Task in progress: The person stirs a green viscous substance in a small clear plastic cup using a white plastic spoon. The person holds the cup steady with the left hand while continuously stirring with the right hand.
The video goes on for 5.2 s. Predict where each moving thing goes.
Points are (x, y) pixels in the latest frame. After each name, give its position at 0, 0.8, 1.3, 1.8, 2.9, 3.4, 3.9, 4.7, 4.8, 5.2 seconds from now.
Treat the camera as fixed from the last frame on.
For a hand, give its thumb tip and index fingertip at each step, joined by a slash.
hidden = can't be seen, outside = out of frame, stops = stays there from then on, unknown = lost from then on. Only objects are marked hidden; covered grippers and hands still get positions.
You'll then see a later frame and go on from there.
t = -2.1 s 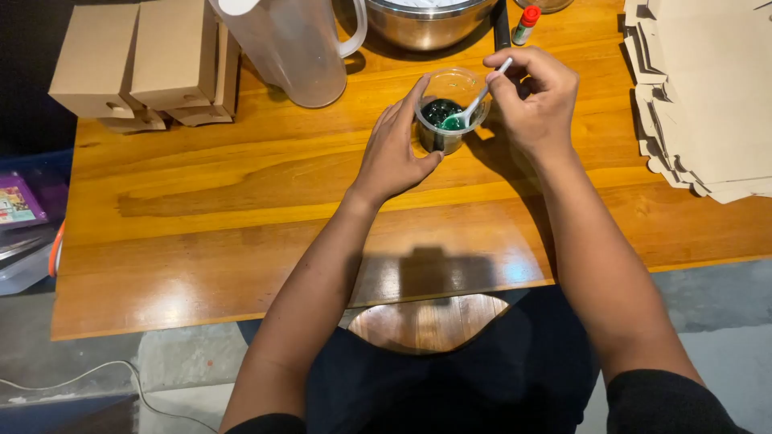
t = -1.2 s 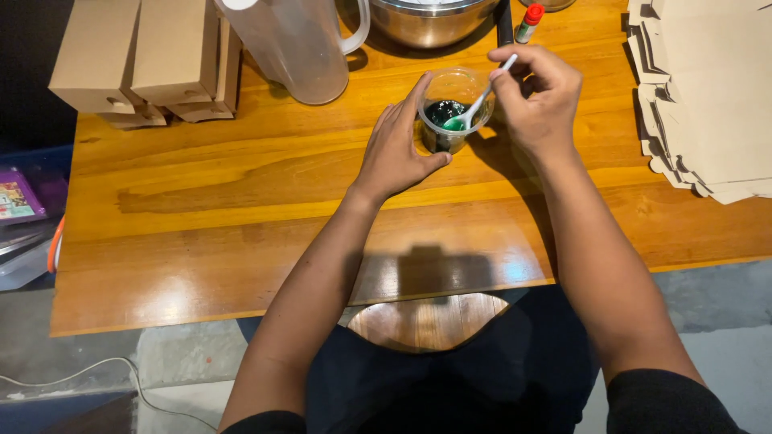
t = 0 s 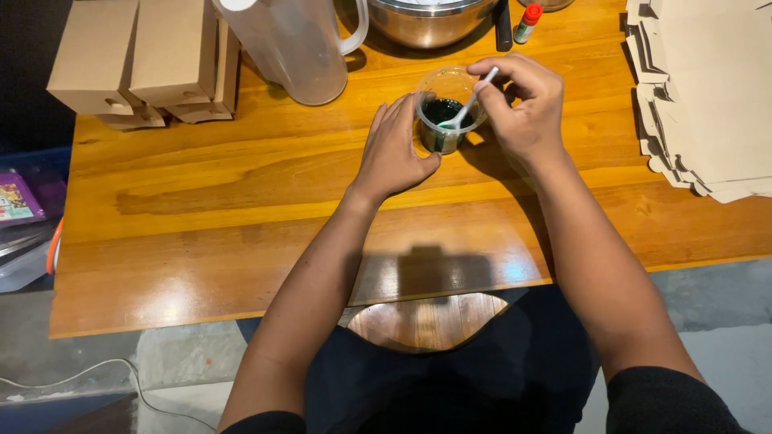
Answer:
white plastic spoon: (470, 102) (482, 89) (472, 84) (473, 100) (483, 92) (477, 86) (466, 96) (479, 97) (466, 96) (478, 82)
right hand: (480, 80)/(471, 72) (500, 63)/(496, 53) (491, 64)/(490, 50) (484, 78)/(478, 72) (498, 67)/(491, 61) (494, 63)/(488, 57) (480, 71)/(477, 65) (489, 73)/(482, 69) (479, 74)/(476, 67) (498, 55)/(496, 39)

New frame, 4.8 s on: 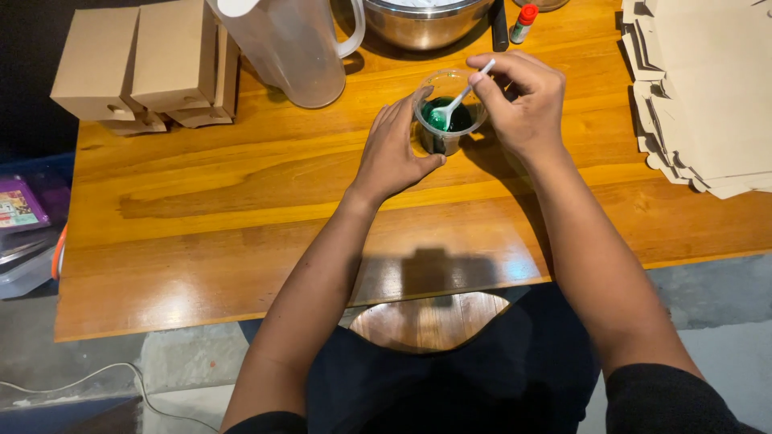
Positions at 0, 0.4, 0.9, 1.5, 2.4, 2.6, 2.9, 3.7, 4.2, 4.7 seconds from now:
white plastic spoon: (462, 95) (473, 81) (460, 97) (463, 99) (471, 97) (474, 85) (473, 86) (462, 100) (478, 95) (469, 89)
left hand: (443, 158)/(431, 89) (443, 154)/(428, 92) (447, 158)/(432, 101) (448, 158)/(431, 96) (450, 159)/(431, 98) (448, 156)/(429, 95) (442, 154)/(430, 102) (448, 160)/(433, 102) (446, 155)/(427, 108) (437, 154)/(431, 102)
right hand: (474, 73)/(471, 66) (492, 53)/(490, 38) (470, 73)/(468, 67) (469, 75)/(466, 69) (479, 71)/(475, 69) (492, 61)/(487, 53) (488, 61)/(485, 52) (470, 72)/(467, 69) (491, 67)/(484, 66) (490, 59)/(493, 39)

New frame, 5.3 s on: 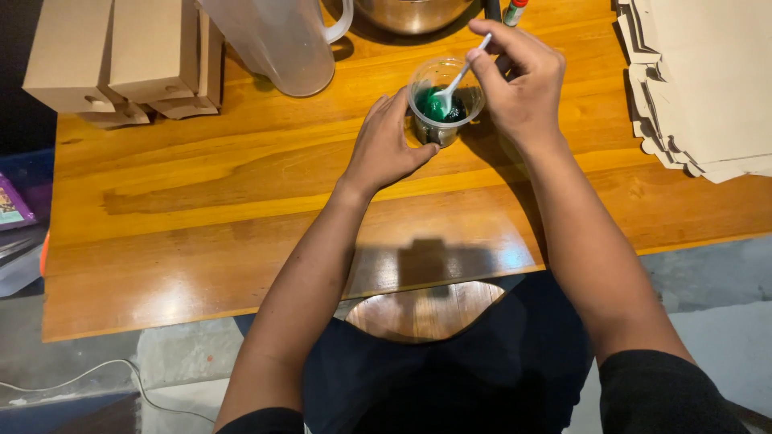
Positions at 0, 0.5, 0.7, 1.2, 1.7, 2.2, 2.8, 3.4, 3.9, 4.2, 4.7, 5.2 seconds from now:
white plastic spoon: (460, 77) (458, 83) (471, 80) (467, 72) (456, 85) (471, 81) (470, 79) (459, 94) (460, 90) (455, 76) (455, 77) (470, 79)
left hand: (439, 148)/(427, 87) (434, 151)/(432, 91) (444, 155)/(429, 91) (442, 149)/(424, 85) (439, 143)/(417, 98) (439, 143)/(425, 92) (433, 135)/(424, 68) (436, 137)/(427, 73) (437, 136)/(429, 76) (445, 138)/(431, 77) (432, 144)/(431, 80) (415, 136)/(430, 91)
right hand: (477, 50)/(475, 25) (469, 55)/(466, 44) (481, 51)/(475, 44) (485, 45)/(481, 31) (467, 58)/(463, 46) (484, 52)/(478, 41) (479, 56)/(472, 50) (461, 71)/(456, 60) (468, 62)/(464, 53) (462, 53)/(462, 52) (461, 55)/(463, 55) (478, 51)/(475, 56)

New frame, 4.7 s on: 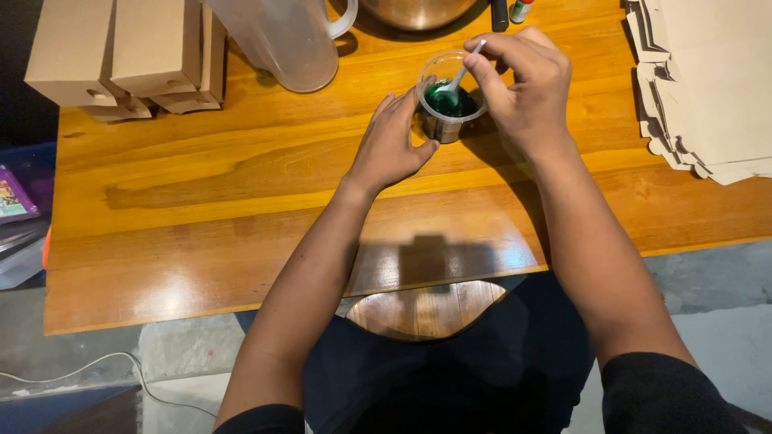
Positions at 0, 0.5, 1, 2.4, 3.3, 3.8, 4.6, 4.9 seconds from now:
white plastic spoon: (461, 74) (476, 76) (471, 89) (477, 90) (454, 93) (458, 77) (476, 69) (465, 76)
left hand: (436, 141)/(437, 77) (419, 133)/(435, 87) (420, 134)/(438, 91) (440, 142)/(435, 76) stops
right hand: (467, 52)/(470, 51) (485, 48)/(482, 52) (479, 59)/(475, 64) (489, 64)/(480, 64) (453, 73)/(454, 64) (457, 59)/(458, 54) (484, 42)/(483, 39) (474, 54)/(473, 48)

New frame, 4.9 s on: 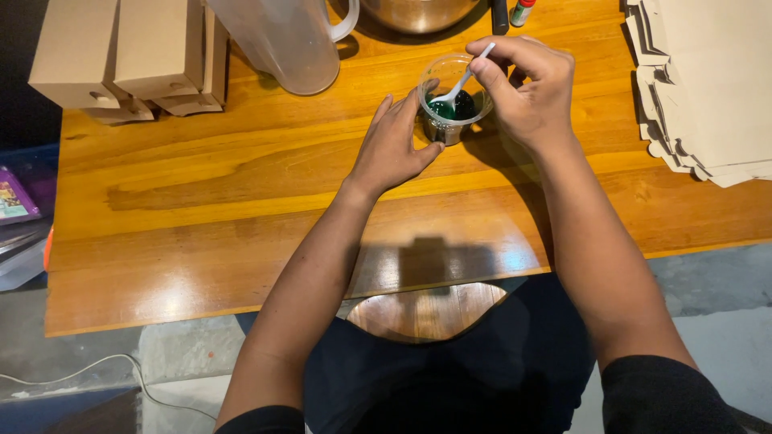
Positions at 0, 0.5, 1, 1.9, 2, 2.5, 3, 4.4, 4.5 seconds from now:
white plastic spoon: (464, 78) (473, 89) (478, 82) (474, 91) (475, 85) (482, 78) (460, 78) (467, 86) (464, 76)
right hand: (474, 57)/(472, 51) (479, 58)/(476, 65) (487, 52)/(482, 56) (482, 57)/(479, 57) (483, 53)/(480, 47) (493, 49)/(487, 47) (476, 54)/(473, 44) (476, 59)/(471, 50) (478, 49)/(475, 42)

